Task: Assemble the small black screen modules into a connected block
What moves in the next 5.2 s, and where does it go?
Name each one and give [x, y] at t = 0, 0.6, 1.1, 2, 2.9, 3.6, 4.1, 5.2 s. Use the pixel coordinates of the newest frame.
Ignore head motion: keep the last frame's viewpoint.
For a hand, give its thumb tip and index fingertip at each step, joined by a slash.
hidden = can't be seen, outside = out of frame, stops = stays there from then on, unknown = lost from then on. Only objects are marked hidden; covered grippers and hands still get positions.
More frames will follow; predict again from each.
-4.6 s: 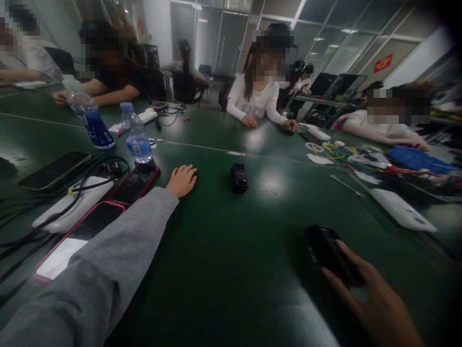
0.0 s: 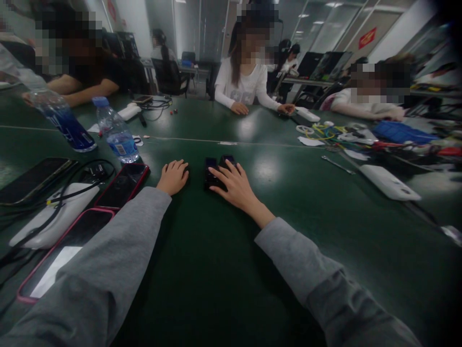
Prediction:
black module casing: [227, 161] [227, 161] [227, 161] [227, 161] [227, 161] [238, 169] [237, 169] [262, 159]
black module casing: [211, 173] [220, 171] stops
right hand: [211, 188]/[210, 168] [223, 186]/[222, 169] [221, 185]/[224, 165] [223, 184]/[229, 161] [221, 182]/[227, 162] [234, 177]/[241, 161] [233, 177]/[240, 161] [259, 166]/[270, 152]

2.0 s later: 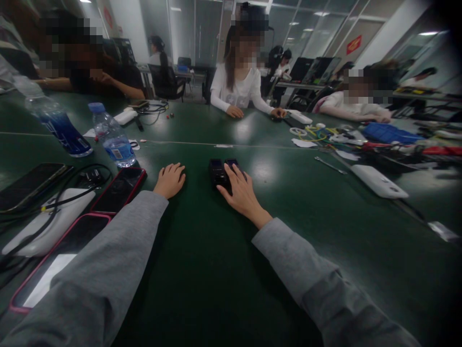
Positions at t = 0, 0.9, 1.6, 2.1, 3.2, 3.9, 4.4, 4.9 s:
black module casing: [232, 166] [232, 166] [232, 171] [232, 171] [257, 161] [247, 169] stops
black module casing: [216, 173] [216, 173] [216, 173] [216, 173] [216, 173] [216, 173] [215, 171] [218, 163]
right hand: [219, 186]/[225, 164] [217, 184]/[223, 164] [230, 180]/[236, 163] [229, 179]/[236, 163] [254, 168]/[264, 154] [248, 170]/[254, 161] [206, 184]/[212, 164] [215, 177]/[215, 159]

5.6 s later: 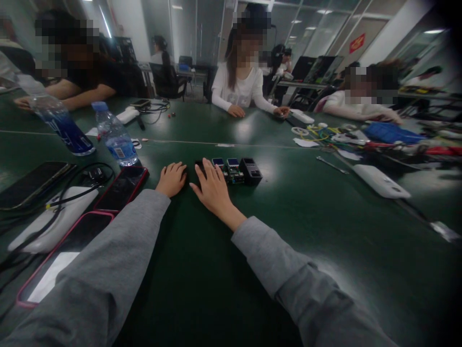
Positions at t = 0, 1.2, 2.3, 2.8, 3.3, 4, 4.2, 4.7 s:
right hand: [193, 183]/[196, 166] [228, 185]/[223, 172] [237, 179]/[235, 170] [224, 190]/[222, 176] [233, 179]/[237, 169] [235, 180]/[237, 174] [235, 180]/[237, 174] [232, 182]/[232, 173]

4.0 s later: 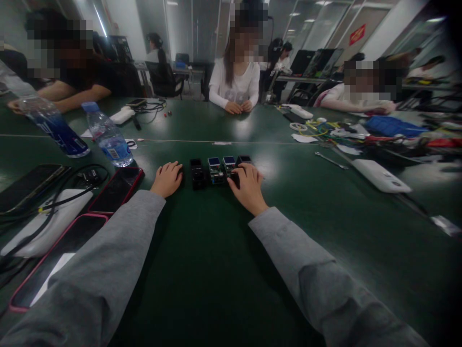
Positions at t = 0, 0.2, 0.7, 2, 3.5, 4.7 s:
right hand: [231, 179]/[233, 172] [231, 179]/[233, 173] [228, 181]/[228, 172] [218, 181]/[214, 169] [234, 185]/[232, 169] [242, 175]/[247, 165]

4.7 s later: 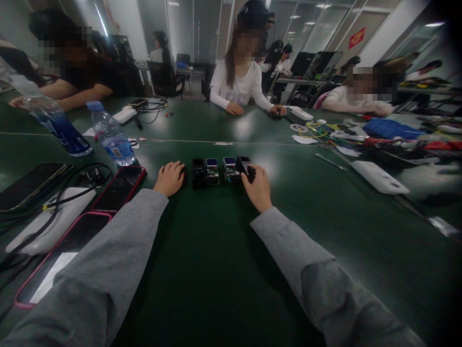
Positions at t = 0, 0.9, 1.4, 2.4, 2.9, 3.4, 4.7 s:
black module casing: [245, 169] [250, 166] [250, 171] [265, 178] hidden hidden hidden
right hand: [244, 175]/[249, 166] [258, 168]/[257, 167] [248, 170]/[259, 165] [265, 185]/[272, 174] unknown

